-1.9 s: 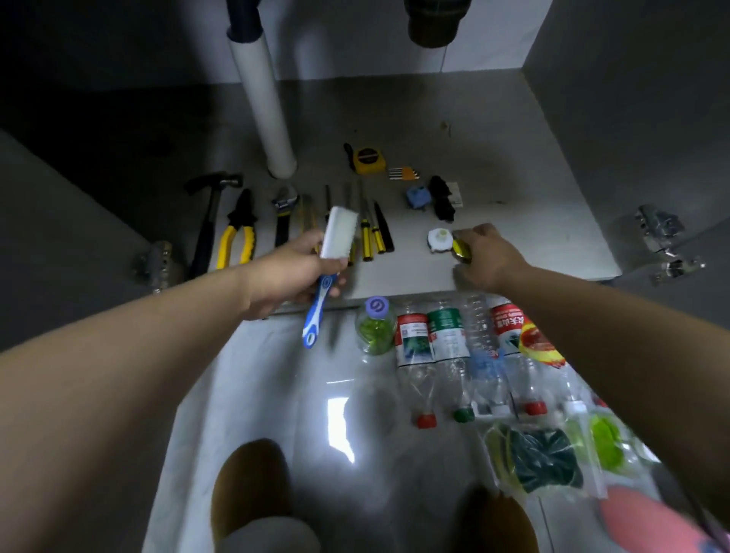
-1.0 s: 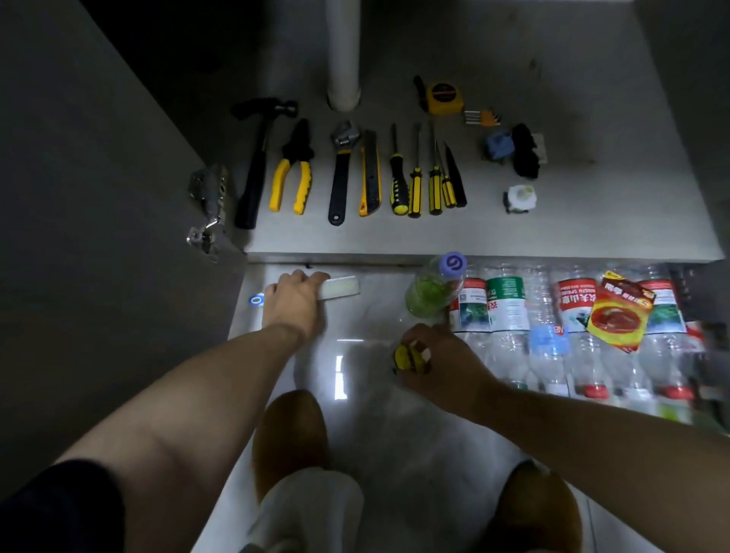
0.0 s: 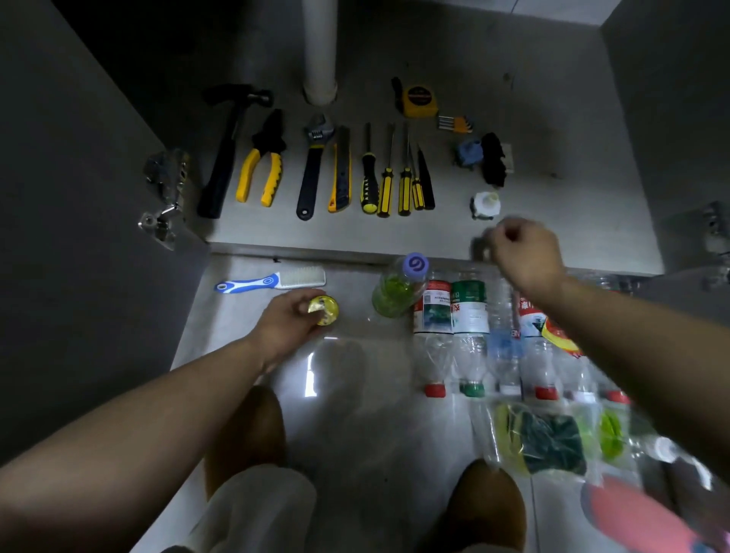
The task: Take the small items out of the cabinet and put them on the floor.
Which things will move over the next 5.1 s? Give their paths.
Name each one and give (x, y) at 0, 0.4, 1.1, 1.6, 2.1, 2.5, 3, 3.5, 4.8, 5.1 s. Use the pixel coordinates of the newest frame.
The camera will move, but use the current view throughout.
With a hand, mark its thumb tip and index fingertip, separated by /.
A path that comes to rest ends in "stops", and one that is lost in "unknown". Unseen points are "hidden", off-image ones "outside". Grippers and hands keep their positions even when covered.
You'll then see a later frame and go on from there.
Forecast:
yellow-labelled tape roll: (323, 310) (298, 302) (279, 302) (269, 301) stops
black bundled cord: (493, 158) (491, 153) (297, 243) (319, 307) (321, 311) (325, 298) stops
white tape spool: (486, 205) (486, 205) (486, 205) (486, 205) (486, 205) (483, 202) (434, 197) (357, 200) (288, 292) (300, 300)
blue tape spool: (469, 153) (469, 153) (469, 153) (469, 153) (469, 153) (469, 153) (469, 153) (461, 157) (334, 309) (352, 320)
left hand: (324, 319)/(326, 300) (288, 312)/(295, 295) (267, 312)/(272, 290) (319, 310)/(320, 324) (316, 310)/(314, 311) (317, 295)/(308, 288) (357, 232)/(357, 220) (346, 194)/(353, 178) (295, 293)/(289, 287) (297, 303)/(297, 295)
right hand: (488, 232)/(484, 253) (485, 178)/(479, 178) (333, 264)/(316, 259) (339, 337)/(328, 327) (443, 320)/(421, 332) (479, 216)/(480, 181) (425, 214)/(436, 179) (440, 170)/(441, 147) (332, 300)/(337, 303) (349, 312)/(354, 318)

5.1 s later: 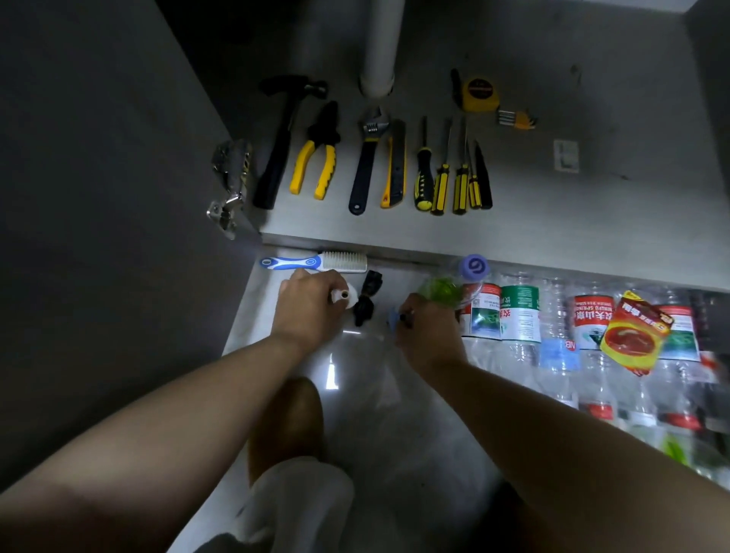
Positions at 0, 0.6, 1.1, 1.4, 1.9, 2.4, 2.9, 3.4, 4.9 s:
blue tape spool: (397, 319) (388, 295) stops
hex key set in orange holder: (517, 119) (517, 119) (517, 119) (517, 119) (517, 119) (521, 186) (448, 179) (392, 151) (376, 332)
yellow tape measure: (480, 95) (480, 95) (480, 95) (480, 95) (480, 95) (480, 95) (480, 95) (478, 92) (435, 379)
left hand: (343, 299)/(343, 291) (340, 296)/(344, 286) (401, 230)/(417, 223) (438, 189)/(456, 185) (442, 176)/(469, 169) (442, 187)/(469, 174) (454, 171)/(461, 172) (387, 146)/(398, 139) (380, 346)/(383, 317)
right hand: (397, 312)/(401, 318) (399, 308)/(394, 286) (503, 342)/(507, 354) (538, 221)/(526, 221) (511, 164)/(527, 111) (528, 196)/(532, 179) (457, 190)/(468, 154) (469, 141)/(464, 90) (417, 393)/(427, 358)

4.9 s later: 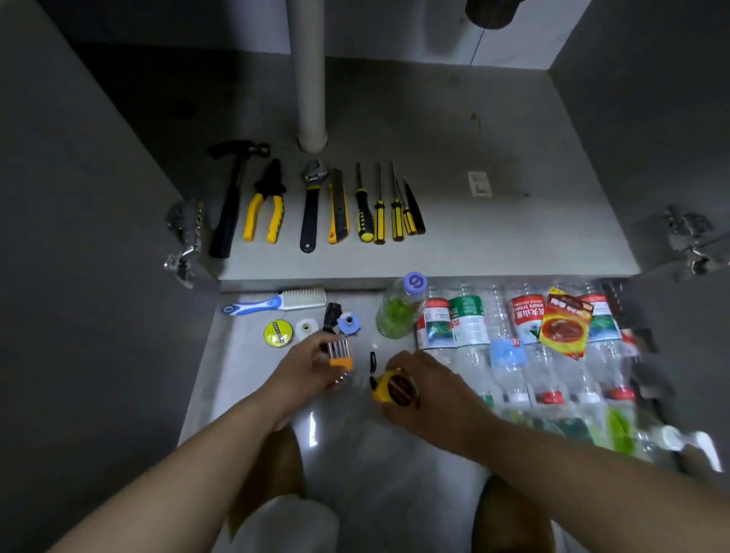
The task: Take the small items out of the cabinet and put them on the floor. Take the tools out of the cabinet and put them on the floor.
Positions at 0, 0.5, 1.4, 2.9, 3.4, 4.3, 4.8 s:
hex key set in orange holder: (340, 357) (355, 369) (361, 358) stops
yellow tape measure: (396, 389) (393, 367) (400, 355) stops
black-handled claw hammer: (232, 196) (232, 196) (232, 196) (237, 170) (238, 176) (368, 426) (373, 434)
black tweezers: (415, 209) (415, 209) (415, 209) (424, 210) (453, 219) (471, 410) (396, 395)
left hand: (345, 369)/(345, 343) (355, 376)/(349, 360) (350, 359)/(362, 351) (259, 202)/(229, 171) (259, 208)/(239, 208) (360, 428)/(370, 425) (405, 402)/(409, 404)
right hand: (382, 405)/(388, 371) (395, 379)/(391, 354) (405, 374)/(401, 366) (420, 233)/(422, 234) (448, 244)/(450, 245) (479, 430)/(474, 426) (396, 425)/(390, 417)

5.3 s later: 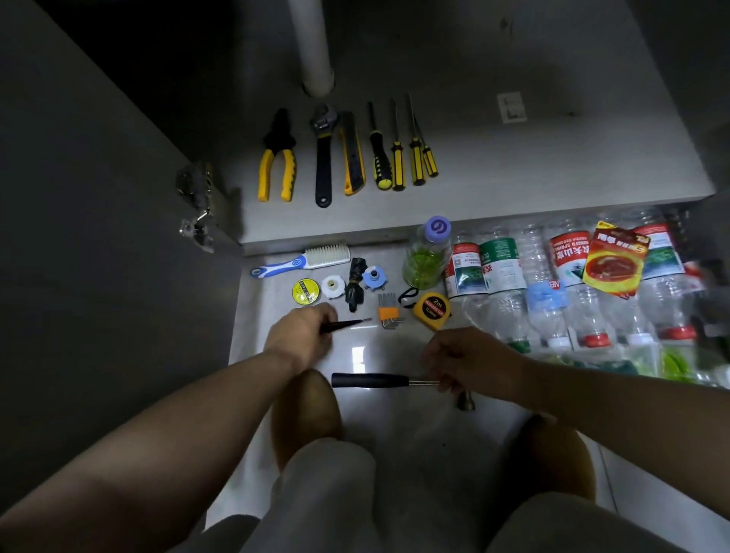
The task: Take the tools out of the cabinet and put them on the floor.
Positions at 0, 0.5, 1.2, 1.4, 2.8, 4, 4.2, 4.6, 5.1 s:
yellow-handled pliers: (277, 155) (277, 155) (280, 147) (281, 152) (410, 351) (407, 357) (416, 355) (425, 360) (425, 360)
small yellow screwdriver: (425, 152) (425, 152) (425, 150) (431, 153) (459, 341) (294, 329) (296, 332) (295, 341) (295, 341)
left hand: (327, 335)/(336, 324) (328, 289)/(331, 282) (293, 170)/(265, 162) (303, 175)/(277, 169) (393, 363)/(415, 331) (292, 340)/(294, 329) (290, 342)/(293, 330) (310, 234)/(313, 222) (322, 181)/(307, 170)
right hand: (438, 363)/(427, 365) (480, 274)/(471, 286) (430, 156)/(445, 153) (430, 161)/(446, 160) (465, 357)/(465, 349) (454, 395)/(410, 353) (462, 399)/(420, 354) (452, 303)/(458, 310) (418, 159)/(408, 155)

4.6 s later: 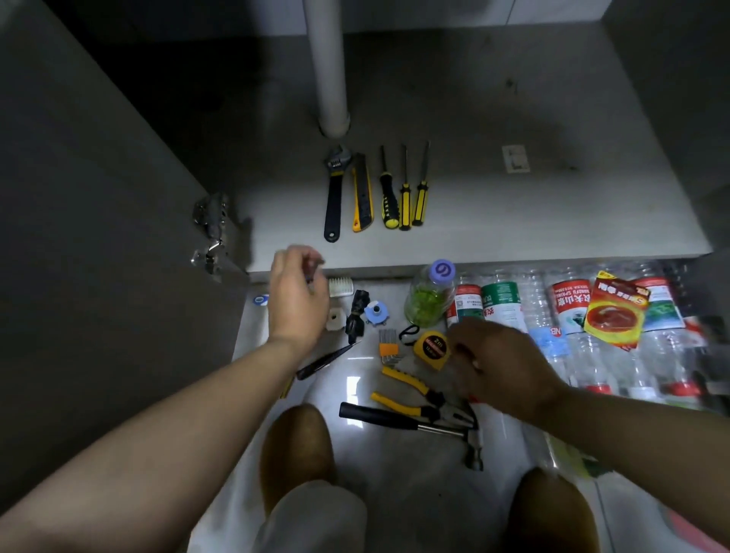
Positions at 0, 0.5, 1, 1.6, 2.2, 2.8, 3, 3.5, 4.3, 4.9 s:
adjustable wrench: (334, 194) (335, 188) (337, 220) (348, 288) (341, 395) (326, 398) (330, 395) (327, 401) stops
long yellow-striped screwdriver: (422, 186) (422, 190) (514, 223) (552, 450) (513, 452) (509, 480) stops
long yellow-striped screwdriver: (405, 188) (405, 188) (405, 188) (405, 188) (405, 188) (405, 188) (405, 188) (405, 188) (430, 177) (411, 423)
yellow and black utility knife: (362, 193) (362, 193) (362, 193) (362, 193) (362, 193) (362, 193) (362, 193) (362, 193) (350, 215) (314, 392)
left hand: (317, 268)/(321, 257) (331, 217)/(317, 206) (336, 249)/(338, 252) (342, 325)/(343, 324) (325, 431)/(326, 432) (306, 435)/(315, 424) (310, 425)/(316, 402) (350, 239)/(347, 212) (342, 253)/(339, 235) (295, 422)/(299, 399)
right hand: (454, 347)/(459, 354) (425, 202)/(416, 198) (520, 256)/(530, 227) (573, 486)/(563, 481) (519, 479)/(515, 456) (476, 429)/(473, 423) (470, 395)/(472, 391) (460, 220)/(450, 216) (445, 197)/(433, 199) (441, 442)/(417, 413)

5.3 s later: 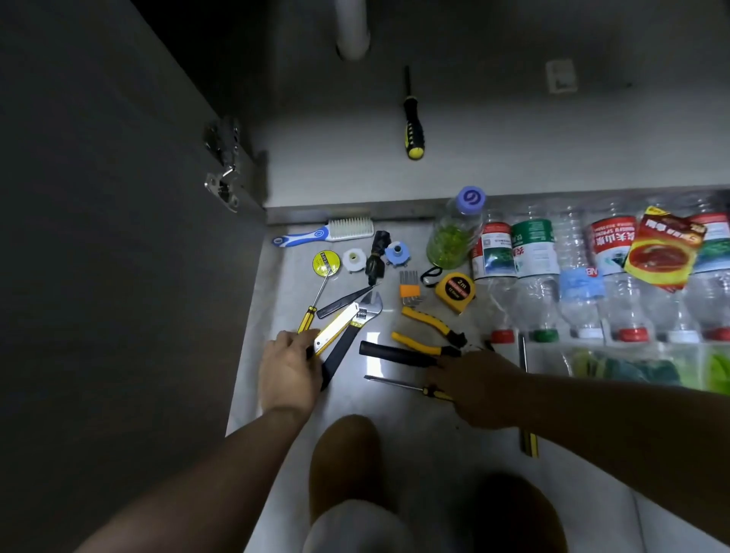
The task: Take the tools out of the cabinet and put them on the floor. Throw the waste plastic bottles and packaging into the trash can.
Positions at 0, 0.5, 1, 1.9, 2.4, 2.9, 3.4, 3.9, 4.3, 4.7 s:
small yellow screwdriver: (311, 309) (311, 309) (311, 309) (311, 309) (311, 309) (310, 324) (311, 332) hidden hidden hidden
screwdriver with black dotted grip: (412, 115) (412, 115) (412, 115) (307, 306) (295, 305) (291, 306) (296, 312) hidden hidden hidden
red and yellow sauce packet: (664, 249) (664, 249) (664, 249) (664, 249) (664, 249) (664, 249) (664, 249) (664, 249) (667, 246) (634, 267)
left hand: (313, 361)/(318, 336) (334, 314)/(337, 300) (427, 152)/(417, 113) (307, 345)/(313, 333) (300, 331)/(297, 313) (310, 331)/(303, 329) (394, 310)/(402, 308) (613, 304)/(609, 292) (591, 303)/(594, 305) (641, 290)/(600, 268)
right hand: (455, 392)/(431, 375) (459, 377)/(444, 359) (451, 306)/(451, 311) (437, 336)/(444, 341) (437, 324)/(440, 332) (428, 326)/(431, 334) (517, 368)/(502, 354) (716, 322)/(704, 300) (663, 290)/(675, 236) (617, 295)/(650, 255)

